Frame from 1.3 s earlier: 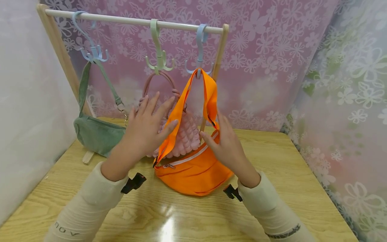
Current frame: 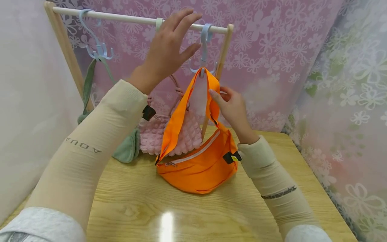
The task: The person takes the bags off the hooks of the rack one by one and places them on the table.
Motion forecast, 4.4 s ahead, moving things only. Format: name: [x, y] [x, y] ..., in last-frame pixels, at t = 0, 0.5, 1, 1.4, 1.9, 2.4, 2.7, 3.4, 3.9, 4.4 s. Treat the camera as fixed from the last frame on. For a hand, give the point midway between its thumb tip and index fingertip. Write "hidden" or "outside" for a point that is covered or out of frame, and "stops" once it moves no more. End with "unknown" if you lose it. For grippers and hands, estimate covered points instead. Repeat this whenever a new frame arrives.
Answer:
orange crossbody bag: [197, 169] [197, 169] [197, 169] [197, 169] [199, 169] [199, 168] [200, 167] [204, 168] [206, 166] [210, 164]
left hand: [205, 32] [213, 33] [212, 29] [215, 35] stops
right hand: [217, 90] [217, 90] [217, 88] [215, 88] [214, 88] [218, 87] [220, 83] [225, 71] [226, 63] [230, 54]

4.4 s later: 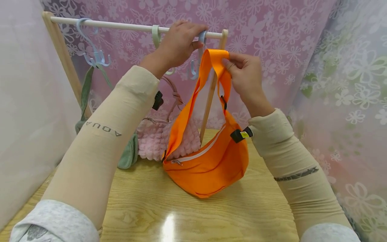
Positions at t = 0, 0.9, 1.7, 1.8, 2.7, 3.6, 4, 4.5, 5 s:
orange crossbody bag: [207, 167] [222, 167] [239, 178] [241, 179] [249, 184] [249, 192] [250, 197] [252, 196] [261, 198]
left hand: [210, 37] [211, 37] [203, 49] [203, 62] [229, 132] [230, 154] [228, 147] [231, 133] [240, 133]
right hand: [224, 58] [247, 48] [277, 55] [282, 58] [310, 67] [317, 83] [323, 94] [333, 103] [335, 104]

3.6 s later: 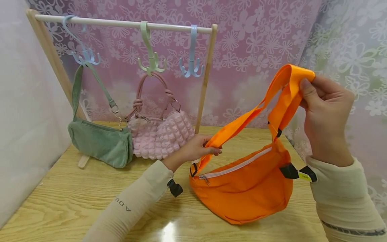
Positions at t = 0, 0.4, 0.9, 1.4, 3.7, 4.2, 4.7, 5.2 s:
orange crossbody bag: [243, 186] [244, 190] [247, 188] [257, 190] [252, 196] stops
left hand: [224, 150] [222, 142] [225, 129] [234, 128] [222, 148] [221, 151] [225, 153] [226, 150]
right hand: [306, 76] [312, 87] [322, 96] [325, 97] [281, 133] [275, 138] [272, 141] [271, 142]

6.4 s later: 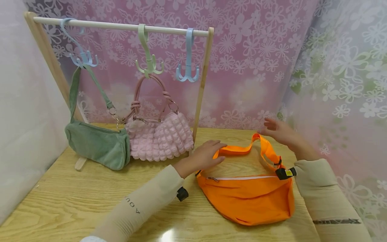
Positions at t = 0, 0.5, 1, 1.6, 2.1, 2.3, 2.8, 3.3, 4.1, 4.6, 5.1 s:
left hand: [230, 151] [213, 145] [186, 137] [163, 119] [146, 84] [146, 74] [143, 45] [146, 30] [149, 29] [150, 32] [150, 32]
right hand: [263, 125] [248, 122] [227, 130] [201, 131] [181, 117] [178, 110] [175, 95] [172, 91] [167, 90] [165, 96] [169, 98]

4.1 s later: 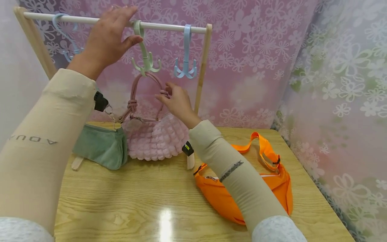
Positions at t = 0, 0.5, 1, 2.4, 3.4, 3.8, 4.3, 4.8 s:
pink quilted handbag: [156, 138] [156, 138] [156, 139] [155, 136] [156, 129] [156, 125] [161, 125] [170, 137]
right hand: [165, 89] [162, 95] [166, 96] [162, 84] [163, 73] [166, 66] [175, 59] [188, 61]

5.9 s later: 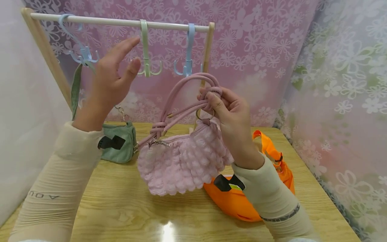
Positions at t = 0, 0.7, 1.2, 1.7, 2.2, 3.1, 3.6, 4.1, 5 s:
pink quilted handbag: [184, 161] [191, 164] [192, 167] [184, 172] [182, 182] stops
left hand: [144, 49] [173, 130] [175, 135] [167, 135] [165, 140] [168, 139] [169, 140] [169, 145] [169, 149]
right hand: [210, 93] [217, 98] [220, 104] [220, 113] [222, 125] [215, 133] [212, 133] [212, 139] [211, 145]

